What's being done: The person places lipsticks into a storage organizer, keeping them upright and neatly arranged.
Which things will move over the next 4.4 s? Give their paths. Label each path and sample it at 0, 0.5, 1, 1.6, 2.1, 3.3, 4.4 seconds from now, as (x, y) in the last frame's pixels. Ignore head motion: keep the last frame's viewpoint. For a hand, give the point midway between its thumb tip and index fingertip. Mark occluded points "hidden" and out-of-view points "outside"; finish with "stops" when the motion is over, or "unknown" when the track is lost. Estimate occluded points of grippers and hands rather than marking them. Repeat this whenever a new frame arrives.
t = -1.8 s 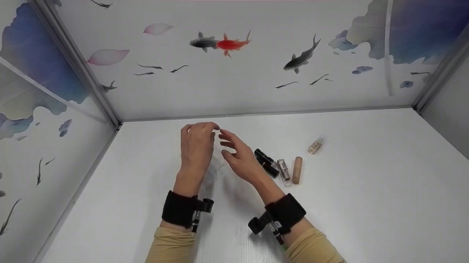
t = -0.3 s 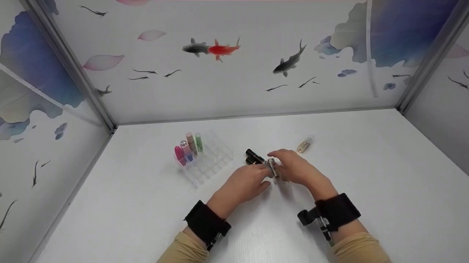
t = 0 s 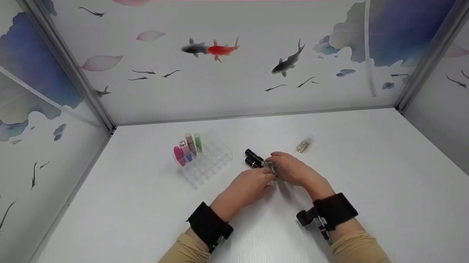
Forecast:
shiny silver-gold lipstick: (273, 170) (272, 170) (273, 171) (267, 157) (258, 146) (228, 133) (205, 127)
left hand: (277, 184) (276, 188) (278, 188) (267, 167) (260, 148) (234, 133) (211, 126)
right hand: (275, 165) (274, 168) (277, 170) (271, 156) (267, 142) (239, 142) (214, 137)

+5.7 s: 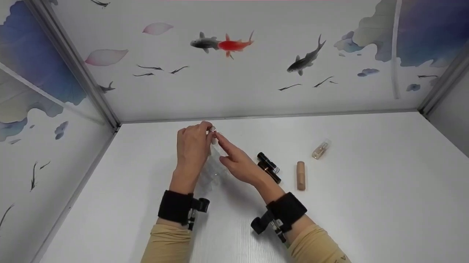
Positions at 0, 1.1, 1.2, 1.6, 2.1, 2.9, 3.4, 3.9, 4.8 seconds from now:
black lipstick with gold band: (270, 173) (270, 173) (270, 173) (270, 173) (270, 173) (272, 175) (271, 174) (271, 175) (273, 154)
left hand: (216, 131) (222, 133) (225, 133) (246, 141) (269, 163) (270, 172) (271, 173) (265, 173) (280, 152)
right hand: (222, 145) (239, 135) (246, 134) (269, 138) (281, 173) (281, 181) (279, 183) (284, 182) (278, 166)

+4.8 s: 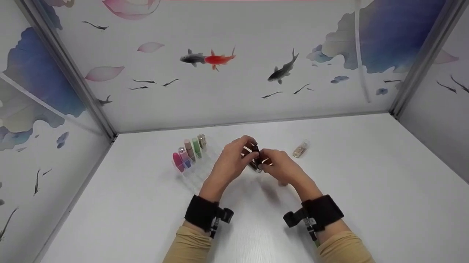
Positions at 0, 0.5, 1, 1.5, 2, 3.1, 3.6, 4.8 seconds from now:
black lipstick with gold band: (256, 153) (253, 147) (238, 144) (226, 137) (214, 131) (206, 131) (205, 133) (205, 137)
left hand: (260, 150) (259, 143) (245, 138) (234, 136) (221, 131) (214, 130) (211, 132) (232, 142)
right hand: (261, 163) (256, 152) (247, 146) (237, 144) (224, 142) (217, 142) (216, 146) (251, 137)

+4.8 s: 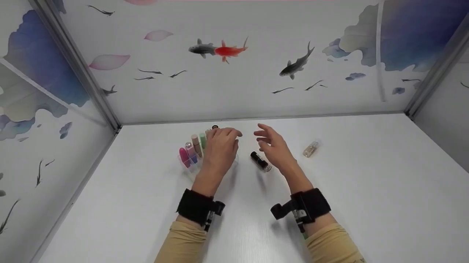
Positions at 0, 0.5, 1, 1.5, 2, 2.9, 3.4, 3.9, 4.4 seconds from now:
black lipstick with clear end: (260, 161) (260, 161) (263, 163) (262, 162) (263, 160) (252, 140) (245, 142) (239, 147) (228, 149)
left hand: (242, 138) (262, 157) (265, 168) (262, 171) (259, 159) (254, 136) (251, 137) (245, 146) (229, 153)
right hand: (261, 134) (273, 149) (269, 162) (268, 166) (271, 162) (259, 147) (253, 147) (245, 150) (243, 148)

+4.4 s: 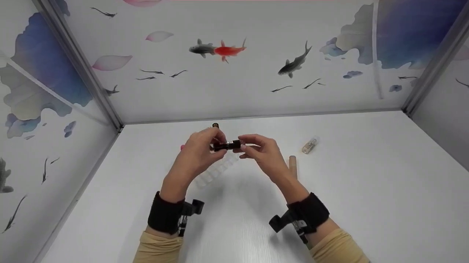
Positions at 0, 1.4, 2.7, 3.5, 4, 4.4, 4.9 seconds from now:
black lipstick with clear end: (228, 145) (193, 150) (189, 159) stops
left hand: (229, 149) (200, 147) (194, 153) (195, 152) (208, 148) (240, 156) (278, 179)
right hand: (242, 144) (207, 157) (200, 166) (203, 165) (224, 155) (265, 142) (292, 157)

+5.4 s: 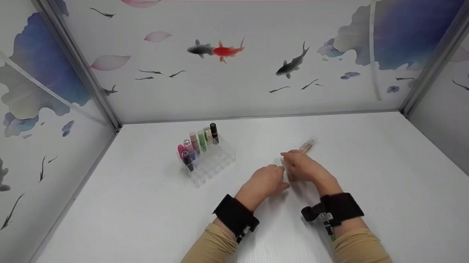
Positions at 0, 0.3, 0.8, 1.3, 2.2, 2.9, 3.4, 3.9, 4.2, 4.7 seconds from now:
tan lipstick tube: (291, 172) (286, 169) (278, 155) (267, 146) (245, 147) (208, 148) (193, 146) (191, 149) stops
left hand: (286, 181) (287, 182) (281, 164) (268, 150) (249, 141) (215, 144) (202, 141) (199, 145) stops
right hand: (288, 160) (284, 165) (278, 152) (273, 147) (251, 152) (220, 154) (205, 151) (205, 155) stops

